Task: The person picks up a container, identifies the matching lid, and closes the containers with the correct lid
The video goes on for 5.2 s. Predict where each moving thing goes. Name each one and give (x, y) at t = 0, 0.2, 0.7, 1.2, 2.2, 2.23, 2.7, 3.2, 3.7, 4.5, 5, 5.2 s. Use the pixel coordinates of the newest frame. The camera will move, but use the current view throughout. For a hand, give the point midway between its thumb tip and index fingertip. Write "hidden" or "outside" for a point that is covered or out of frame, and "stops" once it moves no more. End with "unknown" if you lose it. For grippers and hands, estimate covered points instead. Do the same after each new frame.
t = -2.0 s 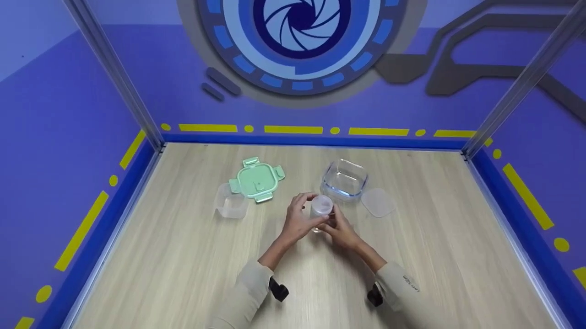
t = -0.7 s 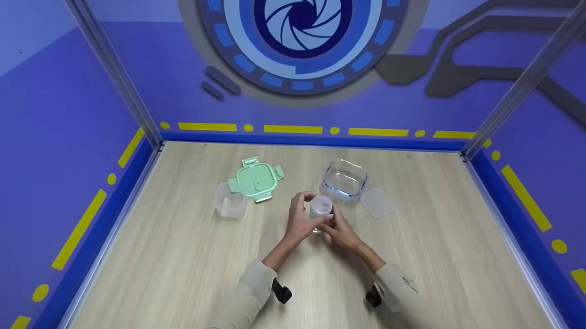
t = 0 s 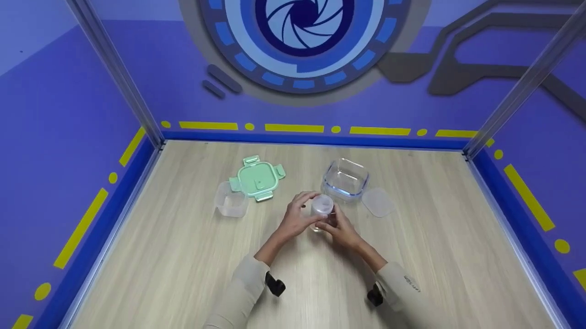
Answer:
clear cylindrical bottle: (319, 221) (319, 221) (318, 221) (319, 220) (320, 224) (320, 224) (345, 232) (390, 209) (420, 185) stops
round translucent bottle cap: (322, 204) (322, 204) (320, 203) (320, 203) (322, 206) (322, 207) (350, 217) (398, 195) (427, 173) (431, 176) stops
left hand: (326, 207) (326, 207) (328, 205) (329, 207) (327, 212) (326, 212) (280, 211) (214, 196) (208, 199) (213, 202) (219, 202) (226, 202)
right hand: (323, 216) (323, 215) (323, 214) (322, 215) (322, 220) (323, 220) (349, 230) (393, 208) (421, 189) (430, 194) (430, 201) (426, 204)

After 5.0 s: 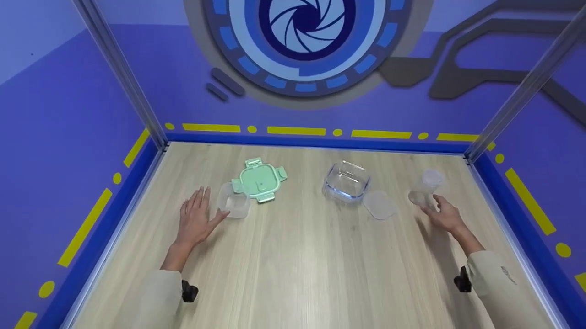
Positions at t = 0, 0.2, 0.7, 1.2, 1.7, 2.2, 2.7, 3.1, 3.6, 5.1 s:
small translucent plastic container: (233, 200) (233, 200) (234, 197) (234, 197) (234, 199) (243, 204) (294, 215) (315, 225) (316, 222) (317, 219)
left hand: (222, 203) (228, 203) (239, 198) (238, 201) (237, 203) (246, 206) (295, 220) (314, 225) stops
right hand: (431, 204) (427, 207) (412, 208) (404, 214) (402, 214) (400, 215) (397, 218) (393, 218) (395, 212) (398, 215)

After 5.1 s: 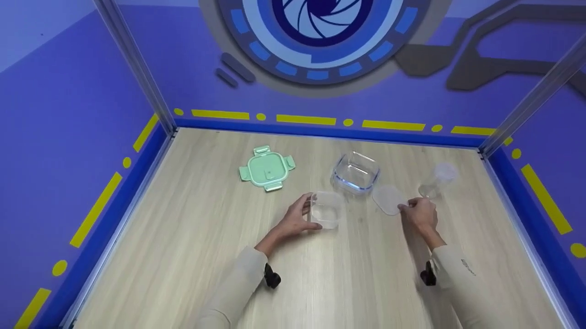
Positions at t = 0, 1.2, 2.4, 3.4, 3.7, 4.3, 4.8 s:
square translucent plastic lid: (389, 199) (389, 207) (332, 198) (329, 206) stops
right hand: (407, 208) (407, 208) (345, 205) (333, 220) (334, 222) (334, 222) (337, 204)

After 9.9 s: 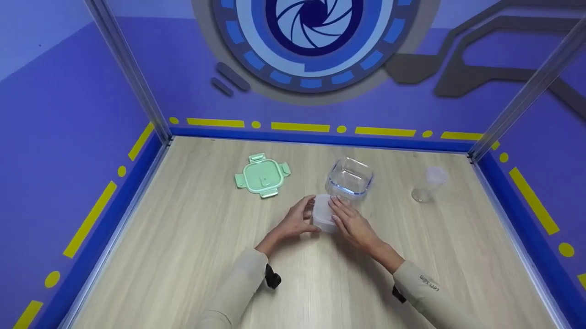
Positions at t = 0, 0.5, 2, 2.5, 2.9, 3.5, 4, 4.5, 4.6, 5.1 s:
small translucent plastic container: (327, 218) (327, 216) (327, 215) (323, 220) (299, 220) (229, 200) (210, 181) stops
square translucent plastic lid: (328, 210) (328, 209) (328, 210) (325, 214) (299, 214) (227, 195) (209, 177) stops
left hand: (323, 217) (326, 215) (325, 215) (321, 220) (297, 221) (229, 205) (210, 189) (213, 188) (214, 188) (222, 204)
right hand: (334, 213) (330, 218) (329, 222) (326, 226) (348, 221) (374, 214) (380, 214) stops

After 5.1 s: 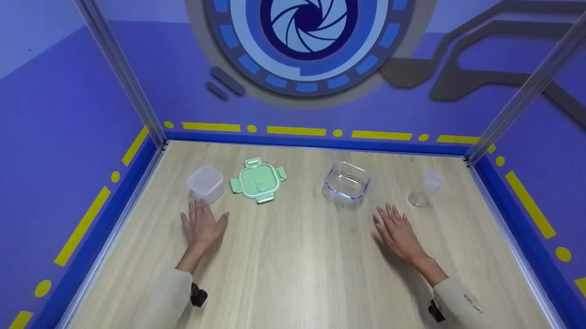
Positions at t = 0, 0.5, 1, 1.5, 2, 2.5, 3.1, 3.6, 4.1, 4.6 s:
square glass container: (346, 184) (346, 184) (346, 184) (346, 184) (347, 184) (339, 193) (327, 210) (321, 217) stops
left hand: (218, 210) (251, 227) (259, 230) (258, 231) (256, 229) (259, 227) (262, 224) (247, 208) (239, 191) (245, 189)
right hand: (380, 220) (377, 218) (372, 207) (368, 194) (366, 193) (360, 200) (350, 214) (344, 219) stops

